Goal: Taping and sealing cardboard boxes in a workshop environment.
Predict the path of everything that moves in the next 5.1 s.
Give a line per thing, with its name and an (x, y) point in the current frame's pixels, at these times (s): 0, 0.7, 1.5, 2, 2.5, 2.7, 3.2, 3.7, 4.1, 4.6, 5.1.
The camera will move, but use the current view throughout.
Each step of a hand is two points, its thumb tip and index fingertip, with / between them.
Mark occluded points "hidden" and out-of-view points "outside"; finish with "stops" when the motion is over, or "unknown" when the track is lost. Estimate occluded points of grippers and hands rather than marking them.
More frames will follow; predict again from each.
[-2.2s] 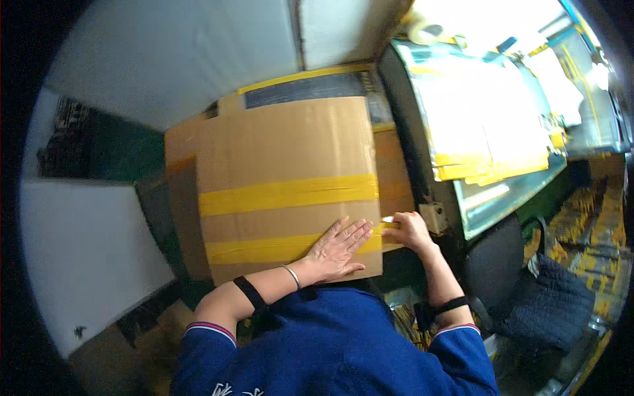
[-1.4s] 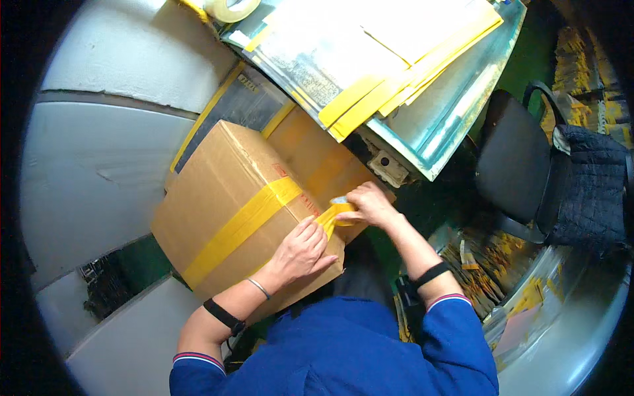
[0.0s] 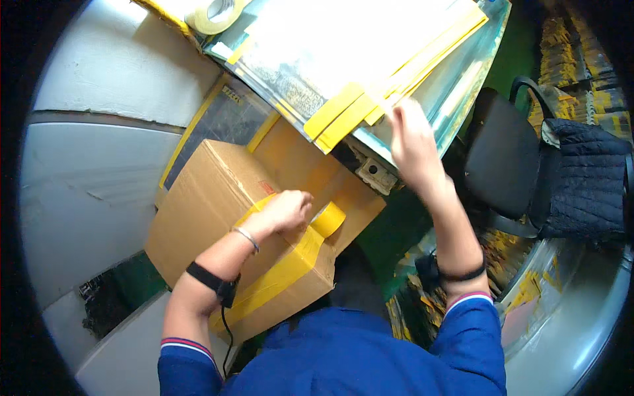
yellow tape roll: (329, 219) (332, 220) (339, 218) (337, 216) (334, 214) (335, 213) (336, 213) (335, 194) (323, 202) (238, 248) (220, 291)
small utility knife: (386, 107) (333, 248) (334, 249) (331, 240) (350, 250) (351, 250) (344, 234) (339, 234) (339, 228) (395, 126) (376, 63)
left hand: (309, 207)/(308, 198) (321, 224)/(322, 220) (328, 222)/(331, 218) (327, 221)/(329, 217) (326, 216)/(327, 212) (328, 214)/(329, 213) (331, 214)/(329, 212) (330, 194)/(328, 194) (318, 209)/(316, 204) (237, 261)/(235, 252) (220, 300)/(219, 295)
right hand: (393, 122)/(394, 113) (340, 257)/(335, 247) (339, 262)/(332, 245) (345, 260)/(337, 244) (361, 265)/(356, 251) (346, 261)/(349, 262) (316, 238)/(325, 240) (310, 242)/(318, 244) (316, 244)/(339, 244) (410, 138)/(407, 130) (372, 89)/(376, 72)

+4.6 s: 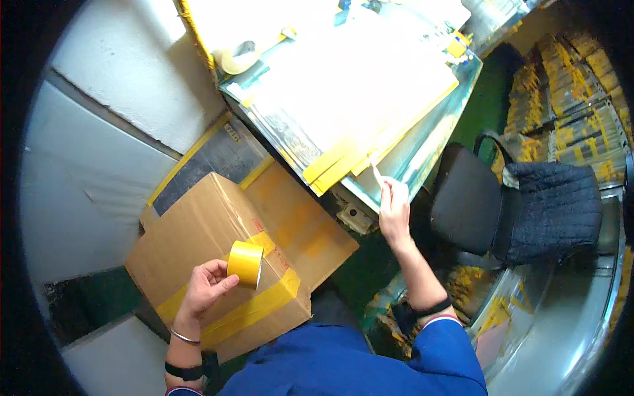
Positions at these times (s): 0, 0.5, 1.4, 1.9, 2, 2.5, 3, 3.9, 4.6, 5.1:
yellow tape roll: (246, 264) (221, 305) (203, 340) (189, 364) (189, 365) (193, 360) (197, 359) (186, 370) (196, 363) (179, 328)
small utility knife: (377, 176) (358, 130) (325, 178) stops
left hand: (239, 279)/(236, 272) (215, 317)/(213, 313) (184, 363)/(162, 349) (197, 389)/(165, 363) (197, 391)/(166, 364) (196, 384)/(180, 373) (191, 382)/(177, 367) (188, 383)/(180, 384) (185, 374)/(177, 349) (159, 330)/(157, 322)
right hand: (386, 187)/(383, 180) (359, 146)/(363, 132) (220, 356)/(213, 346) (222, 370)/(216, 370) (222, 370)/(216, 371) (223, 359)/(213, 368) (228, 354)/(220, 364) (192, 363)/(185, 351) (176, 353)/(179, 338) (260, 266)/(271, 229)

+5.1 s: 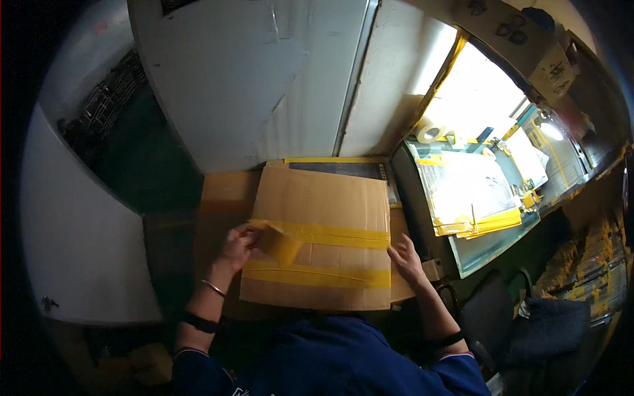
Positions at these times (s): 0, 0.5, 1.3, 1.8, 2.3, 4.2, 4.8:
cardboard box with yellow tape stripes: (319, 239) (317, 246) (313, 252) stops
yellow tape roll: (280, 246) (254, 278) (318, 274) (327, 272) (328, 276) (405, 216) (401, 219)
left hand: (256, 231)/(262, 225) (239, 264)/(241, 262) (305, 263)/(305, 262) (316, 262)/(316, 260) (318, 266)/(318, 266) (205, 193)/(207, 198) (225, 198)/(225, 202)
right hand: (388, 249)/(403, 235) (381, 276)/(385, 276) (312, 286)/(316, 272) (324, 285)/(323, 261) (328, 286)/(328, 268) (397, 223)/(409, 219) (396, 223)/(409, 220)

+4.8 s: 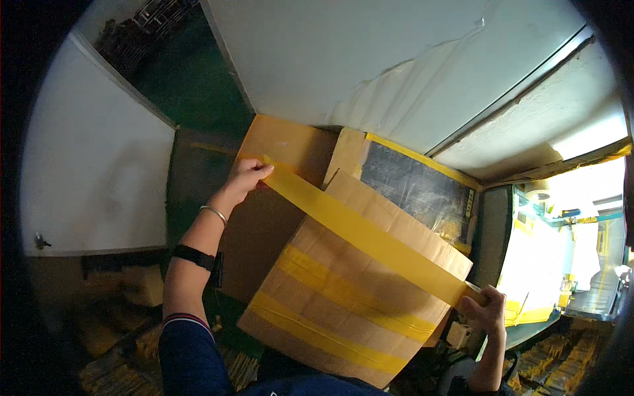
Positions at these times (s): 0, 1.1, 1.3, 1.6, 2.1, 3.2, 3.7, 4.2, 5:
yellow tape roll: (473, 297) (467, 297) (469, 298) (468, 297) (468, 297) (474, 308) (446, 297) (450, 300) (453, 297)
left hand: (272, 166)/(270, 171) (314, 203)/(309, 206) (310, 203)/(303, 201) (311, 188)/(320, 186) (310, 178)/(318, 181) (352, 223)/(350, 186) (398, 291)/(416, 259) (437, 312)/(444, 294) (415, 308)/(415, 285)
right hand: (465, 300)/(479, 303) (461, 297)/(474, 299) (462, 298)/(474, 300) (461, 298)/(473, 301) (457, 298)/(473, 300) (467, 305)/(477, 310) (440, 292)/(444, 295) (441, 305)/(447, 299) (457, 314)/(466, 308)

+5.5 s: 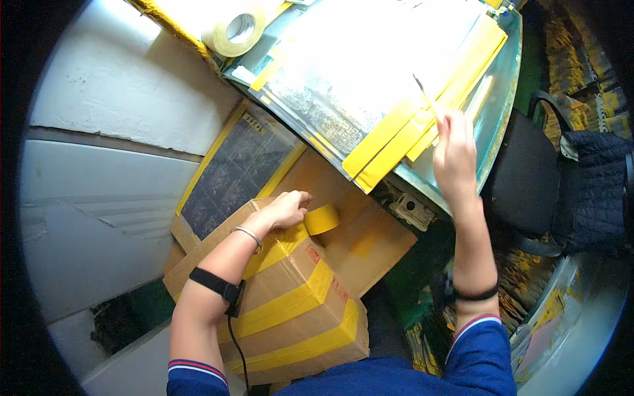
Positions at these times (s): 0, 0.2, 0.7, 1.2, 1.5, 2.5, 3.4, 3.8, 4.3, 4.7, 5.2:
yellow tape roll: (321, 219) (324, 218) (330, 211) (332, 210) (330, 208) (330, 205) (337, 180) (300, 171) (175, 285) (182, 320) (203, 361)
small utility knife: (429, 98) (351, 245) (318, 240) (323, 248) (334, 248) (342, 243) (331, 232) (325, 233) (306, 226) (298, 231) (420, 75)
left hand: (305, 210)/(309, 198) (315, 217)/(320, 203) (324, 212)/(322, 201) (327, 213)/(325, 201) (326, 209)/(324, 197) (327, 206)/(323, 194) (327, 172)/(328, 169) (297, 171)/(302, 167) (170, 253)/(176, 258) (169, 290)/(176, 300) (193, 336)/(198, 344)
right hand: (440, 124)/(439, 117) (371, 260)/(365, 249) (328, 257)/(323, 239) (328, 260)/(324, 247) (347, 271)/(341, 247) (349, 257)/(347, 245) (306, 235)/(327, 243) (316, 230)/(314, 224) (302, 232)/(301, 226) (296, 235)/(290, 222) (414, 77)/(417, 69)

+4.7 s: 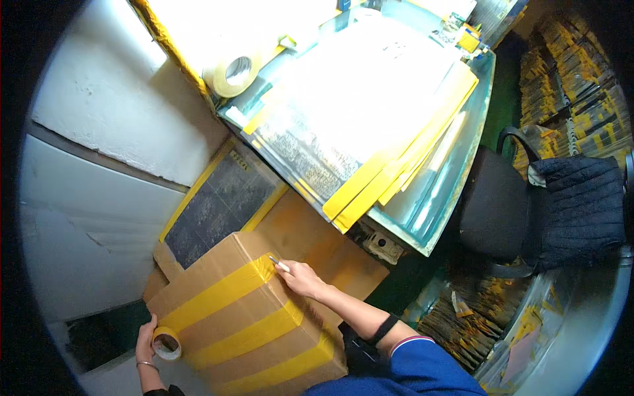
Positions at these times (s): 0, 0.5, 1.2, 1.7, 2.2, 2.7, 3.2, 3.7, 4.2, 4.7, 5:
cardboard box with yellow tape stripes: (253, 322) (253, 322) (242, 325) (240, 319) (234, 316) (227, 333) (227, 333) (231, 341) outside stops
yellow tape roll: (166, 344) (188, 384) (209, 380) outside outside outside (365, 280) (359, 306) outside outside outside
small utility knife: (280, 264) (394, 125) (382, 133) stops
left hand: (153, 314)/(159, 324) (176, 360)/(181, 369) (201, 359)/(204, 367) (208, 384)/(215, 381) (224, 377)/(231, 377) outside/(216, 388) (222, 375)/(213, 365) (217, 377)/(215, 364) outside outside outside
right hand: (278, 268)/(273, 256) (389, 126)/(392, 118) (339, 340)/(334, 324) (321, 248)/(333, 226) (309, 287)/(314, 261) outside/(237, 394) (346, 290)/(355, 278) (346, 315)/(350, 303) outside outside outside

